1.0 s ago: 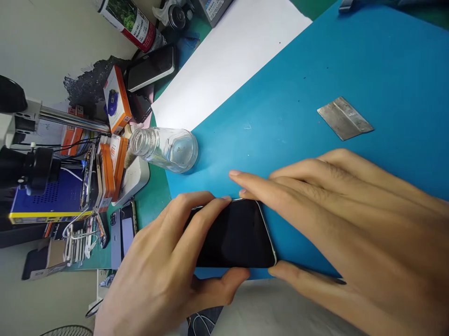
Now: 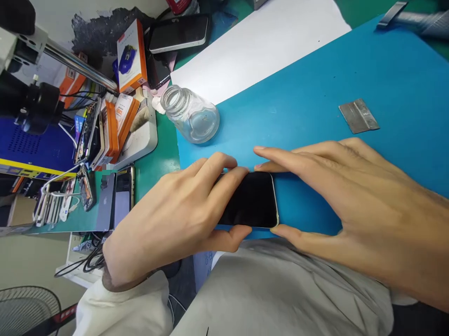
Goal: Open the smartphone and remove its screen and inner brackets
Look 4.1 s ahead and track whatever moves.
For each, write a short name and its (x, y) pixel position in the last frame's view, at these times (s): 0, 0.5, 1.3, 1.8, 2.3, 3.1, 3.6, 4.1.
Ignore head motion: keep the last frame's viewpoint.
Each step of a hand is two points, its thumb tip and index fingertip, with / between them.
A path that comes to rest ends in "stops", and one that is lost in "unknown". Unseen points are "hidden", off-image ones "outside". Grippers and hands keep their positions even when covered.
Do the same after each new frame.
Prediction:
black-screen smartphone with silver frame: (237, 200) (239, 198) (236, 203) (218, 194) (213, 197) (228, 193) (224, 190) (223, 190)
left hand: (246, 211)/(244, 169) (251, 220)/(235, 181) (245, 220)/(244, 168) (173, 209)/(176, 206) (227, 211)/(190, 168) (213, 212)/(209, 167) (203, 221)/(195, 163) (199, 214)/(193, 164)
right hand: (267, 215)/(256, 153) (267, 217)/(255, 147) (241, 223)/(234, 153) (222, 219)/(245, 170) (247, 250)/(231, 234) (261, 211)/(237, 151) (261, 198)/(238, 152) (261, 198)/(227, 160)

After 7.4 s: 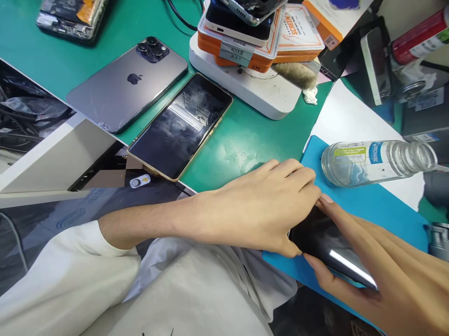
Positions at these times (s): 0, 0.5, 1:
left hand: (297, 233)/(301, 215) (295, 228)/(303, 206) (297, 233)/(300, 207)

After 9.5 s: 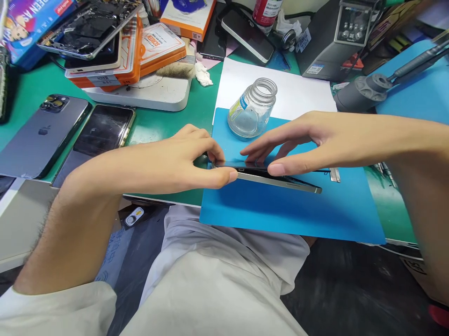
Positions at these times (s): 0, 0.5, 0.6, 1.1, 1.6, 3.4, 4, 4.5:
black-screen smartphone with silver frame: (265, 175) (264, 176) (264, 177) (263, 179) (249, 185) (246, 186) (256, 191) (264, 189)
left hand: (228, 181)/(218, 165) (227, 184)/(218, 165) (227, 185)/(218, 166) (225, 192)/(221, 168) (230, 209)/(225, 166) (228, 208)/(222, 168) (233, 217)/(244, 164) (238, 209)/(255, 178)

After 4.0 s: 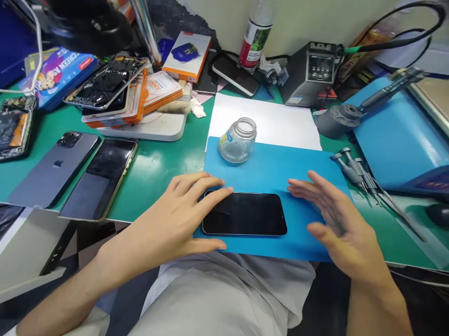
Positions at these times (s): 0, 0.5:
left hand: (224, 240)/(232, 189) (227, 233)/(242, 202)
right hand: (302, 219)/(311, 171) (345, 204)/(338, 173)

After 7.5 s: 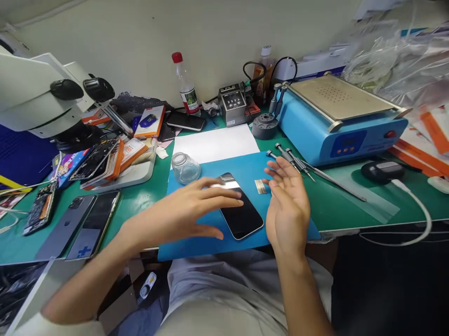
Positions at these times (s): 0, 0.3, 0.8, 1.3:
black-screen smartphone with silver frame: (237, 205) (234, 206) (215, 215) (216, 214)
left hand: (223, 232)/(244, 206) (227, 227)/(251, 198) (220, 232)/(222, 197) (203, 221)/(217, 206)
right hand: (271, 173)/(276, 158) (274, 172)/(276, 159) (269, 177)/(271, 161) (266, 176)/(266, 161)

